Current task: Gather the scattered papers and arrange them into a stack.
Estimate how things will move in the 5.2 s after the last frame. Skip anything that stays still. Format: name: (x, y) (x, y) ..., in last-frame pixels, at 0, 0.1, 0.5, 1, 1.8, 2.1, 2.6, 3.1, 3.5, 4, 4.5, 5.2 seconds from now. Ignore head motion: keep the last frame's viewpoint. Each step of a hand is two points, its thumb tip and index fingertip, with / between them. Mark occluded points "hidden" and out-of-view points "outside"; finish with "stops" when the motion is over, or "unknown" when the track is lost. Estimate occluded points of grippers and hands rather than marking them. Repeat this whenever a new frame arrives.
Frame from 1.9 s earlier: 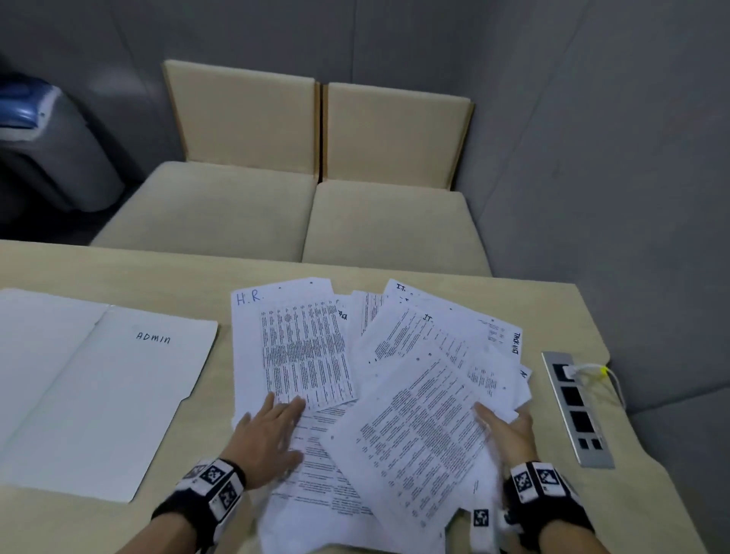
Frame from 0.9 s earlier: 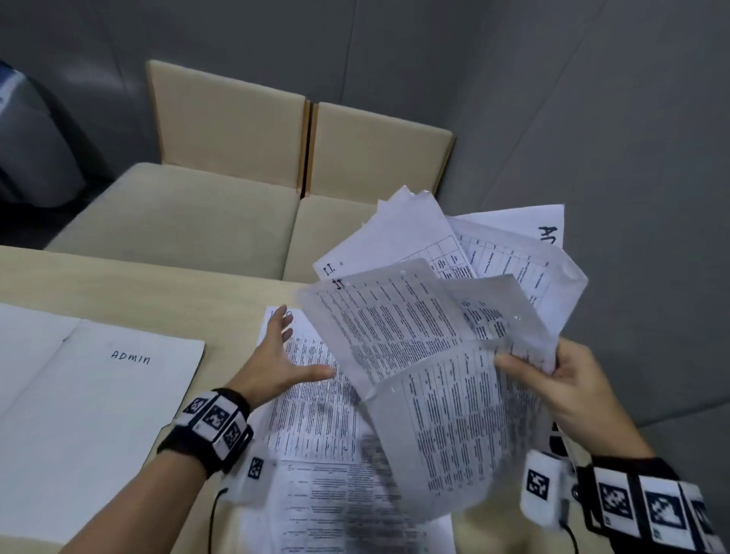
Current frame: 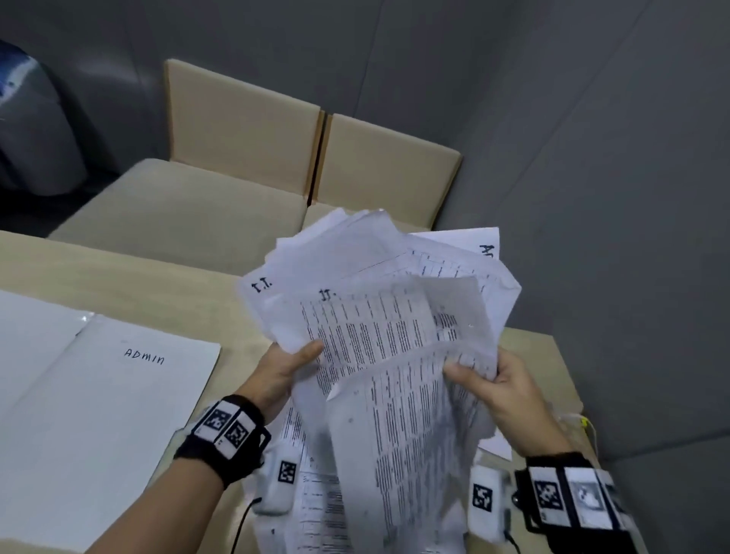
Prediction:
stack of printed papers: (388, 360) (385, 349) (376, 328) (367, 349) (369, 360) (368, 373) (393, 377) (391, 359) (379, 375) (387, 376) (389, 377) (393, 372)
left hand: (329, 351)/(324, 333) (330, 348)/(322, 319) (312, 364)/(292, 318) (310, 378)/(267, 319) (308, 371)/(244, 304) (329, 373)/(299, 300) (327, 376)/(312, 393) (337, 380)/(312, 329) (343, 365)/(321, 337) (345, 364)/(333, 351) (343, 367)/(333, 372) (365, 372)/(357, 346)
right hand: (452, 367)/(444, 352) (452, 355)/(450, 339) (417, 373)/(437, 388) (396, 398)/(405, 372) (420, 387)/(419, 366) (414, 386)/(411, 366) (409, 393)/(429, 377) (422, 381)/(420, 367) (398, 394)/(405, 375) (411, 378)/(435, 355) (462, 350)/(474, 335) (404, 393)/(412, 368)

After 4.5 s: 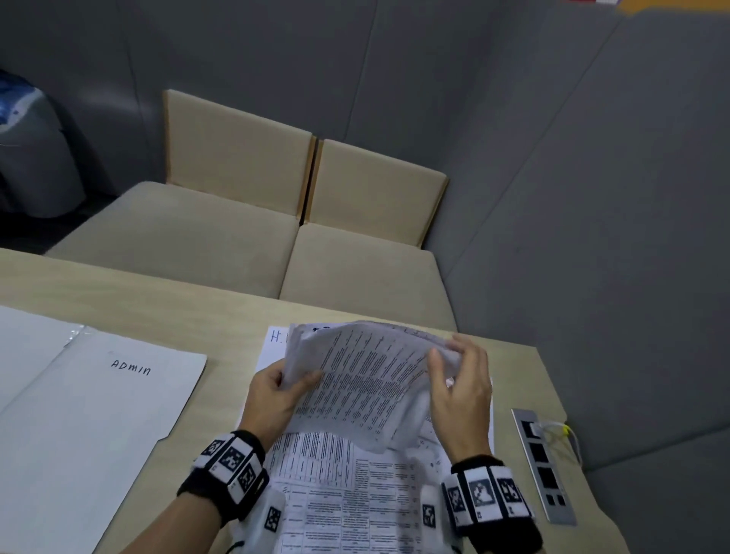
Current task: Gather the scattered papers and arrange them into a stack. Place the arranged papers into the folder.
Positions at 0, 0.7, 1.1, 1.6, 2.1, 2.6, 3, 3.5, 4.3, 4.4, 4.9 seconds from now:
stack of printed papers: (365, 379) (369, 375) (354, 376) (438, 426) (360, 427) (317, 404) (320, 405) (324, 436) (253, 457) (247, 448) (273, 462)
left hand: (322, 371)/(313, 377) (341, 373)/(334, 349) (318, 365)/(310, 376) (281, 412)/(244, 401) (309, 398)/(283, 396) (268, 397)/(267, 393) (276, 394)/(278, 385) (295, 399)/(293, 409) (206, 452)/(199, 438) (204, 444)/(199, 431) (203, 419)/(233, 441)
right hand: (433, 351)/(445, 337) (381, 396)/(390, 373) (393, 376)/(392, 368) (476, 439)/(471, 431) (393, 420)/(388, 413) (466, 413)/(508, 450) (465, 352)/(462, 343) (348, 378)/(351, 358) (418, 457)/(409, 443) (447, 428)/(440, 420) (311, 394)/(303, 378)

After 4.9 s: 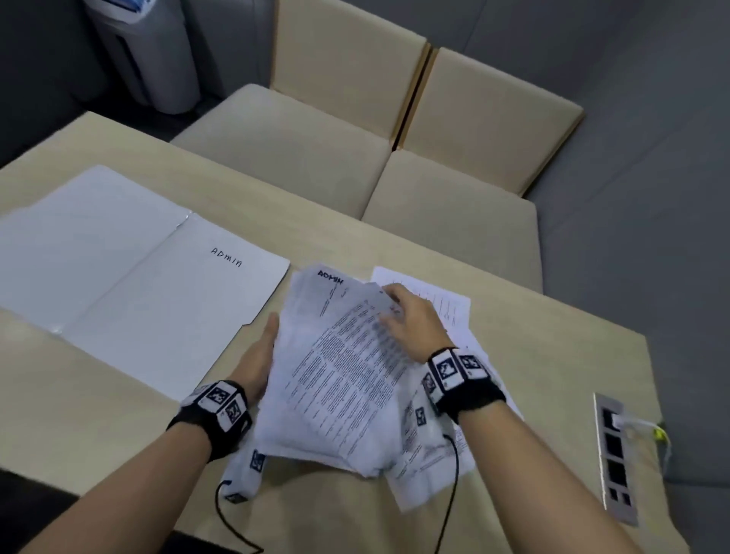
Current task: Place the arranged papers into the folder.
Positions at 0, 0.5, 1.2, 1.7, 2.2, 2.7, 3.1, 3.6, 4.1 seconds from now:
stack of printed papers: (336, 371) (348, 373) (336, 363) (349, 383) (345, 367) (343, 376) (340, 376) (342, 379) (422, 285)
left hand: (282, 316)/(304, 342) (295, 369)/(292, 351) (297, 348)/(299, 340) (302, 358)/(294, 349) (296, 347)/(294, 349) (290, 355)/(289, 353) (292, 354)/(293, 352) (318, 357)/(311, 351) (346, 302)/(344, 264)
right hand: (383, 320)/(377, 303) (429, 380)/(433, 377) (479, 346)/(479, 339) (468, 431)/(506, 468) (442, 412)/(452, 438) (425, 380)/(431, 393) (513, 305)/(518, 299) (377, 390)/(402, 381) (456, 326)/(463, 325)

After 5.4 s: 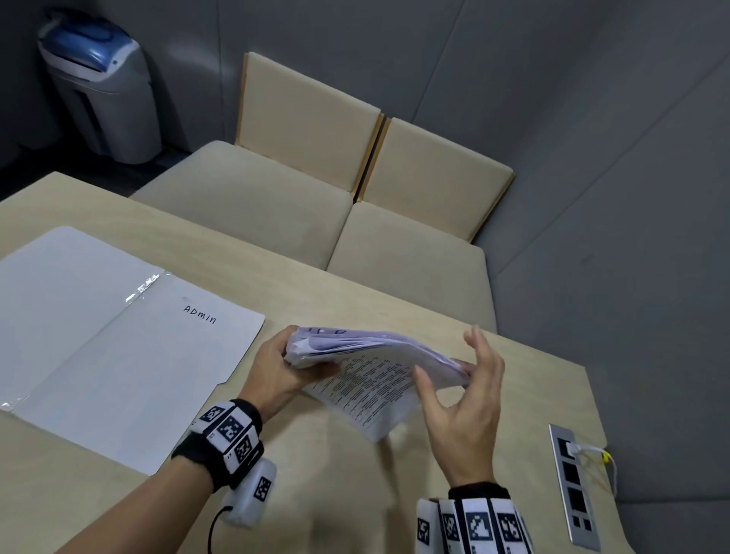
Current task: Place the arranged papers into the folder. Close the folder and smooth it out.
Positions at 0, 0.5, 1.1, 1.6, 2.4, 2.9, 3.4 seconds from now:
stack of printed papers: (374, 368) (399, 352) (389, 345) (313, 352) (168, 384) (194, 368) (236, 388)
white folder labeled ADMIN: (94, 340) (94, 340) (94, 340) (94, 340) (101, 341) (55, 314) (196, 345)
left hand: (337, 369)/(326, 338) (356, 354)/(333, 320) (327, 360)/(320, 357) (251, 359)/(243, 380) outside outside (140, 321)/(161, 316)
right hand: (418, 371)/(467, 328) (418, 369)/(433, 354) (412, 384)/(415, 364) (355, 387)/(346, 371) (201, 420)/(206, 408) (236, 380)/(249, 385) (246, 402)/(241, 406)

